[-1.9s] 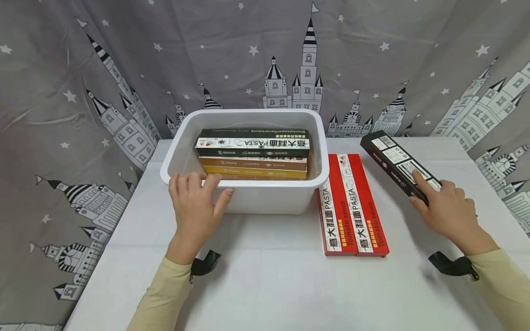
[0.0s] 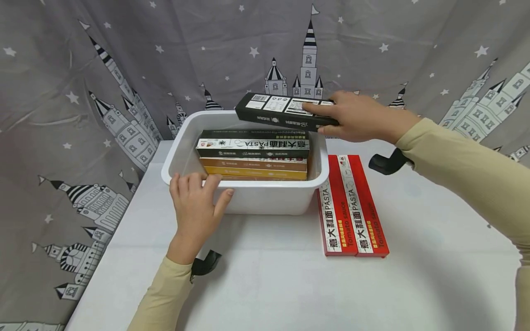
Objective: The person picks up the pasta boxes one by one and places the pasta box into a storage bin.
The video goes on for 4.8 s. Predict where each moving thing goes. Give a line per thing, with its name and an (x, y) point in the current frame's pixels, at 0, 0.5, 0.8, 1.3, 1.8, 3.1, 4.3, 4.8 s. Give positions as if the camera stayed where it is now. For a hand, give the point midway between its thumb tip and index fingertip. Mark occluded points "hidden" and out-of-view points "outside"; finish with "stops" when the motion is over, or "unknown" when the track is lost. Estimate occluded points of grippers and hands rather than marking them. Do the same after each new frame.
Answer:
black pasta box: (294, 113) (261, 121) (250, 125) (247, 130) (248, 132) (249, 132) stops
right hand: (301, 121) (267, 127) (253, 131) (244, 135) (246, 137) (252, 137) (269, 129) (310, 128)

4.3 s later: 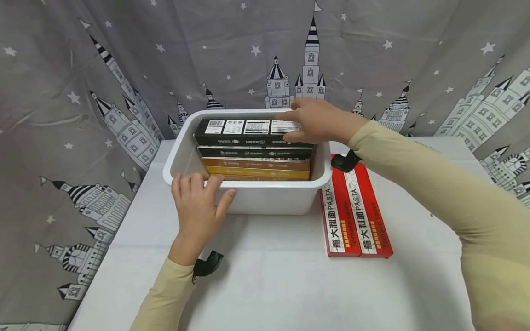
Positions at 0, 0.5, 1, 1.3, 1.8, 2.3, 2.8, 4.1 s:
red pasta box: (365, 202) (365, 202) (365, 202) (365, 202) (365, 202) (365, 202) (366, 202) (380, 195)
right hand: (271, 129) (313, 128) (352, 150) (357, 166) (353, 185) (346, 204) (344, 210) (367, 206)

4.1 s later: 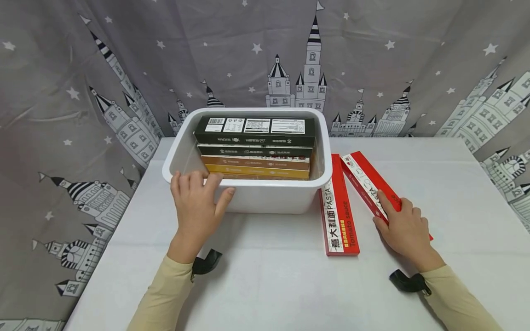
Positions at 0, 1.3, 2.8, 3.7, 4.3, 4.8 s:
red pasta box: (380, 196) (381, 196) (373, 128) (285, 132) (257, 148) (251, 155)
right hand: (366, 206) (367, 206) (370, 145) (289, 144) (256, 153) (242, 164)

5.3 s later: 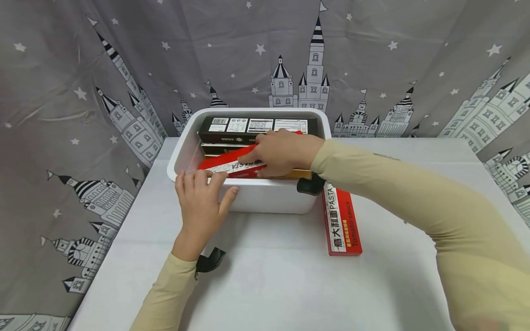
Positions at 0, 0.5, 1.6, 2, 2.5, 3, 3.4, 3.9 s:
red pasta box: (253, 159) (254, 166) (259, 170) (259, 173) stops
right hand: (238, 169) (240, 172) (245, 175) (246, 179) (246, 180) (243, 178) (251, 171) (285, 159)

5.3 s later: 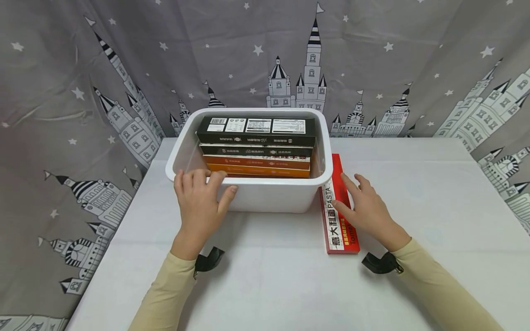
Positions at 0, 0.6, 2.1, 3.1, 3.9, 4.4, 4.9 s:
red pasta box: (339, 202) (339, 201) (363, 183) (363, 183) (377, 169) (386, 135) (359, 122)
right hand: (328, 189) (322, 197) (348, 190) (346, 191) (361, 171) (375, 139) (349, 128)

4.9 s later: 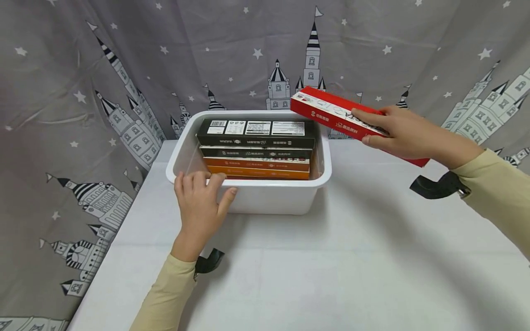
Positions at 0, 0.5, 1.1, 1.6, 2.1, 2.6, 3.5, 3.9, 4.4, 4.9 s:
red pasta box: (358, 123) (314, 131) (271, 144) (252, 158) (250, 162) (251, 165) (255, 172) stops
right hand: (348, 130) (306, 139) (264, 151) (238, 168) (234, 172) (234, 173) (243, 173) (243, 174) (244, 173) (250, 171)

